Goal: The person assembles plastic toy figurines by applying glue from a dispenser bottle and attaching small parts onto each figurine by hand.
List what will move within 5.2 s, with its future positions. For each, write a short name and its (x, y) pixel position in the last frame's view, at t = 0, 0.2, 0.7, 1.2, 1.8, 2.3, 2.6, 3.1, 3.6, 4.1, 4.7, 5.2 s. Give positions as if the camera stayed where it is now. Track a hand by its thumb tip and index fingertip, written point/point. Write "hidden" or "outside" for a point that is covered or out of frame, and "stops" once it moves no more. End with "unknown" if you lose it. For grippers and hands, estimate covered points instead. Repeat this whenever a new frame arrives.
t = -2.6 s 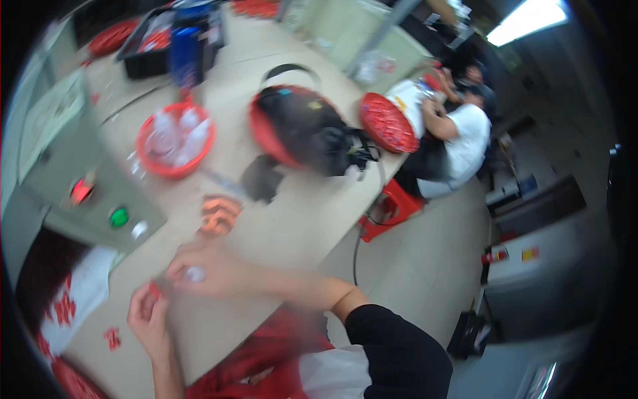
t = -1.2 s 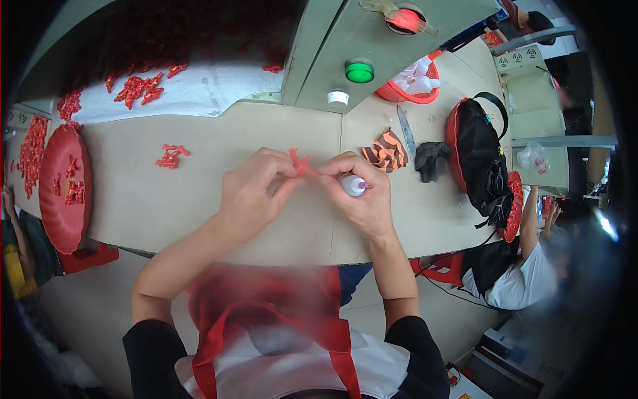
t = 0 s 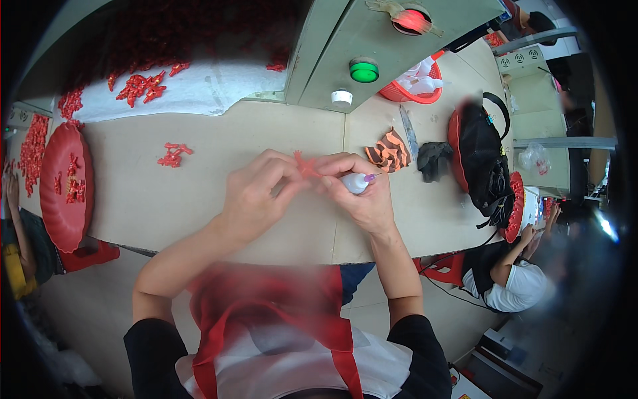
white glue bottle with purple nozzle: (356, 183) (345, 183) (326, 179) (325, 179) (399, 160) (333, 187) (393, 167) (389, 163) (337, 200) (369, 271) (337, 283) (339, 283)
orange and brown striped cloth: (388, 152) (388, 152) (388, 152) (388, 152) (385, 147) (311, 172) (374, 154) (375, 139) (382, 149) stops
red plastic toy figurine: (305, 167) (298, 168) (290, 162) (284, 166) (299, 158) (294, 156) (290, 155) (119, 70) hidden hidden hidden hidden
red plastic toy figurine: hidden hidden hidden hidden hidden hidden hidden hidden hidden (284, 206) (272, 217) (273, 215)
left hand: (301, 181)/(292, 176) (291, 180)/(283, 176) (284, 172)/(281, 153) (280, 177)/(283, 154) (293, 168)/(292, 144) (295, 177)/(301, 152) (285, 169)/(285, 144) (129, 91)/(128, 77) (128, 68)/(132, 53) (264, 205)/(282, 182) (257, 219)/(271, 194) (257, 215)/(271, 191)
right hand: (326, 180)/(323, 173) (317, 180)/(314, 174) (309, 179)/(308, 173) (304, 178)/(302, 174) (380, 155)/(390, 144) (326, 175)/(324, 163) (377, 156)/(382, 149) (367, 158)/(373, 144) (326, 207)/(339, 180) (346, 266)/(370, 248) (313, 272)/(327, 259) (314, 272)/(328, 258)

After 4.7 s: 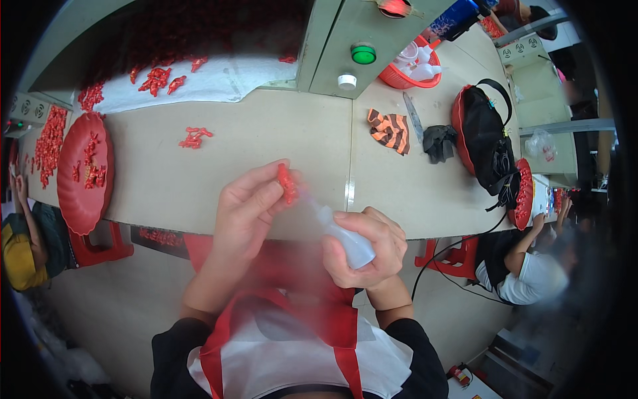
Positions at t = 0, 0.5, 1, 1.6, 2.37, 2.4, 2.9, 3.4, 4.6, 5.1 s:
white glue bottle with purple nozzle: (348, 242) (350, 243) (352, 240) (353, 237) (258, 47) (262, 45) (275, 153) (294, 205) (329, 201) (330, 191)
red plastic toy figurine: (287, 185) (288, 184) (292, 185) (292, 182) (212, 178) (209, 177) (218, 174) (260, 179) (273, 204) (271, 202)
small red plastic toy part: hidden hidden hidden hidden hidden hidden (236, 152) (271, 184) (283, 203) (281, 200)
left hand: (273, 186)/(287, 164) (274, 183)/(286, 162) (277, 184)/(291, 165) (280, 181)/(291, 163) (200, 179)/(208, 161) (197, 180)/(205, 162) (208, 176)/(214, 157) (252, 186)/(255, 165) (265, 210)/(273, 193) (261, 203)/(275, 192)
right hand: (325, 234)/(338, 215) (326, 234)/(339, 215) (326, 232)/(341, 212) (327, 228)/(341, 208) (263, 64)/(267, 61) (266, 56)/(270, 57) (252, 156)/(247, 150) (288, 204)/(284, 187) (299, 204)/(293, 198) (297, 198)/(295, 192)

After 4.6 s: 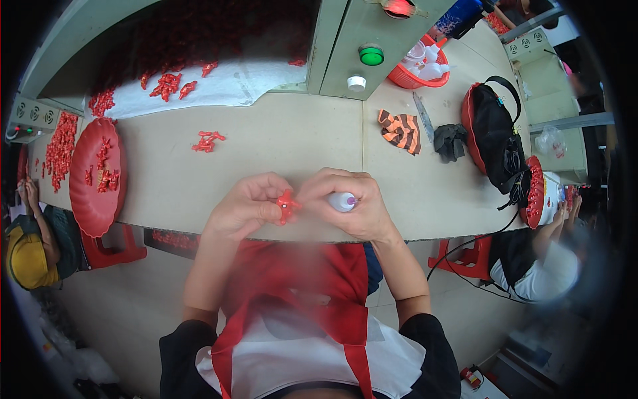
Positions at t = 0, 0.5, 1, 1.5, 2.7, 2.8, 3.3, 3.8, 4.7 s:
white glue bottle with purple nozzle: (342, 201) (343, 191) (341, 186) (359, 166) (405, 180) (397, 184) (379, 187) (358, 245) (355, 238)
red plastic toy figurine: (286, 205) (285, 203) (284, 202) (289, 198) (296, 182) (295, 183) (297, 189) (291, 185) (291, 185)
left hand: (278, 211)/(286, 194) (274, 205)/(288, 193) (265, 202)/(291, 191) (272, 199)/(294, 186) (295, 190)/(296, 170) (288, 187)/(296, 170) (281, 191)/(302, 174) (295, 199)/(290, 176) (296, 199)/(293, 177)
right hand: (312, 205)/(306, 199) (310, 199)/(308, 194) (309, 193)/(312, 188) (330, 170)/(339, 158) (391, 171)/(403, 155) (385, 181)/(398, 155) (363, 197)/(382, 172) (333, 242)/(347, 222) (329, 232)/(343, 215)

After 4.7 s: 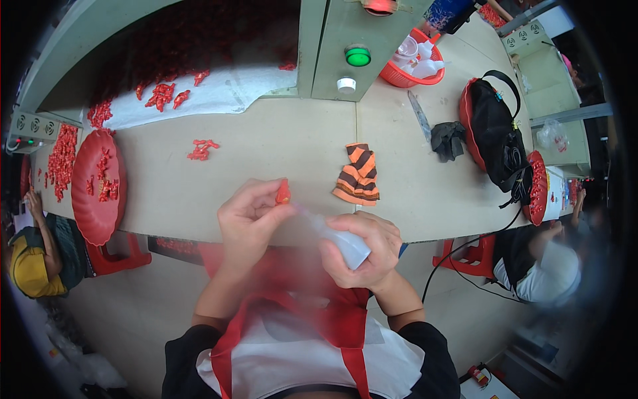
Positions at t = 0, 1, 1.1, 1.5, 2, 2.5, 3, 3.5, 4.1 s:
white glue bottle with purple nozzle: (346, 244) (323, 196) (279, 174) (223, 134) (314, 178) (366, 194) (351, 215) (355, 202) (344, 196)
red plastic toy figurine: (283, 193) (248, 192) (225, 196) (214, 196) (234, 188) (296, 195) (295, 195) (298, 197) (304, 204)
small red plastic toy limb: hidden hidden hidden hidden hidden (317, 190) (309, 200) (310, 199) hidden
left hand: (289, 206)/(284, 184) (253, 206)/(249, 185) (229, 209)/(223, 187) (215, 210)/(211, 189) (235, 197)/(234, 177) (297, 209)/(294, 184) (297, 207)/(293, 180) (299, 207)/(298, 182) (306, 220)/(303, 187)
right hand: (320, 239)/(333, 222) (312, 205)/(309, 182) (270, 186)/(270, 170) (228, 144)/(228, 128) (286, 193)/(288, 187) (331, 198)/(326, 191) (317, 211)/(318, 203) (318, 204)/(324, 198) (314, 219)/(326, 204)

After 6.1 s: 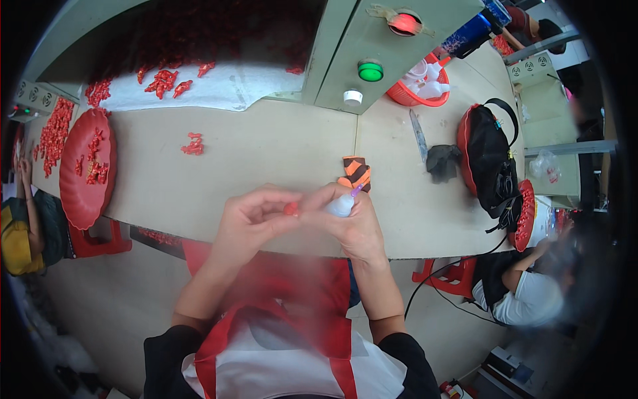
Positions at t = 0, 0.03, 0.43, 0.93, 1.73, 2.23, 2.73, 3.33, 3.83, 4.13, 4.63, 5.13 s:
white glue bottle with purple nozzle: (342, 204) (341, 205) (342, 212) (364, 198) (328, 182) (352, 217) (346, 221) (344, 219) (332, 214) (329, 213) (328, 212) (340, 228)
red plastic toy figurine: (292, 208) (292, 207) (295, 207) (251, 157) (250, 185) (284, 199) (289, 204) (290, 215) (294, 220) (293, 220) (293, 218) (289, 209)
small red plastic toy limb: hidden hidden (272, 212) hidden hidden hidden (301, 215) hidden hidden hidden hidden hidden
left hand: (293, 220)/(297, 197) (292, 220)/(296, 197) (298, 218)/(299, 196) (251, 172)/(247, 137) (243, 193)/(247, 169) (284, 214)/(283, 187) (286, 218)/(289, 192) (287, 229)/(294, 204) (293, 238)/(301, 208) (291, 239)/(302, 207) (290, 238)/(302, 208) (290, 229)/(293, 200)
right hand: (305, 214)/(308, 204) (305, 214)/(307, 203) (310, 212)/(310, 204) (349, 185)/(352, 179) (297, 184)/(296, 174) (313, 212)/(315, 198) (306, 223)/(313, 214) (301, 233)/(324, 218) (296, 247)/(318, 208) (291, 248)/(315, 208) (288, 244)/(313, 210) (298, 239)/(311, 225)

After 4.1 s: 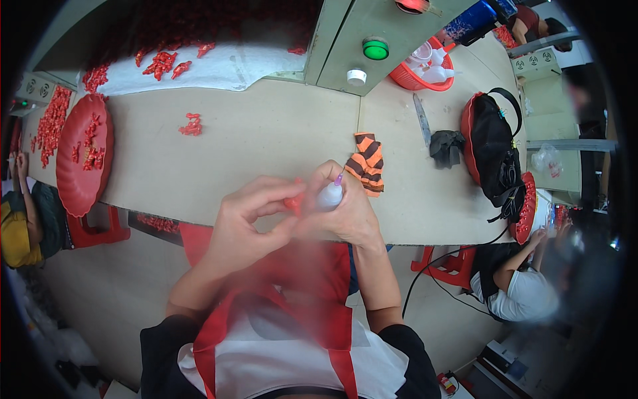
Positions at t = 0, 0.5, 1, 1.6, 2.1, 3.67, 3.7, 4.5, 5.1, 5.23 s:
white glue bottle with purple nozzle: (331, 195) (329, 193) (342, 210) (337, 209) (338, 210) (371, 198) (359, 204) (426, 189) (425, 162) (429, 167)
orange and brown striped cloth: (366, 163) (366, 163) (366, 163) (366, 163) (366, 163) (303, 167) (286, 166) (393, 160) stops
red plastic toy figurine: (294, 200) (294, 199) (290, 189) (290, 190) (287, 186) (286, 186) (286, 189) (300, 180) (305, 202) (301, 193)
left hand: (291, 221)/(303, 187) (290, 219)/(303, 188) (291, 211)/(294, 180) (288, 208)/(295, 176) (272, 194)/(291, 172) (261, 179)/(289, 168) (265, 180)/(292, 170) (295, 200)/(304, 181) (286, 191)/(307, 189) (271, 171)/(304, 178)
right hand: (291, 230)/(317, 189) (288, 226)/(315, 191) (299, 220)/(312, 206) (301, 207)/(299, 202) (303, 204)/(302, 194) (337, 182)/(340, 171) (329, 190)/(332, 177) (400, 173)/(410, 159) (414, 163)/(424, 149) (428, 178)/(447, 164)

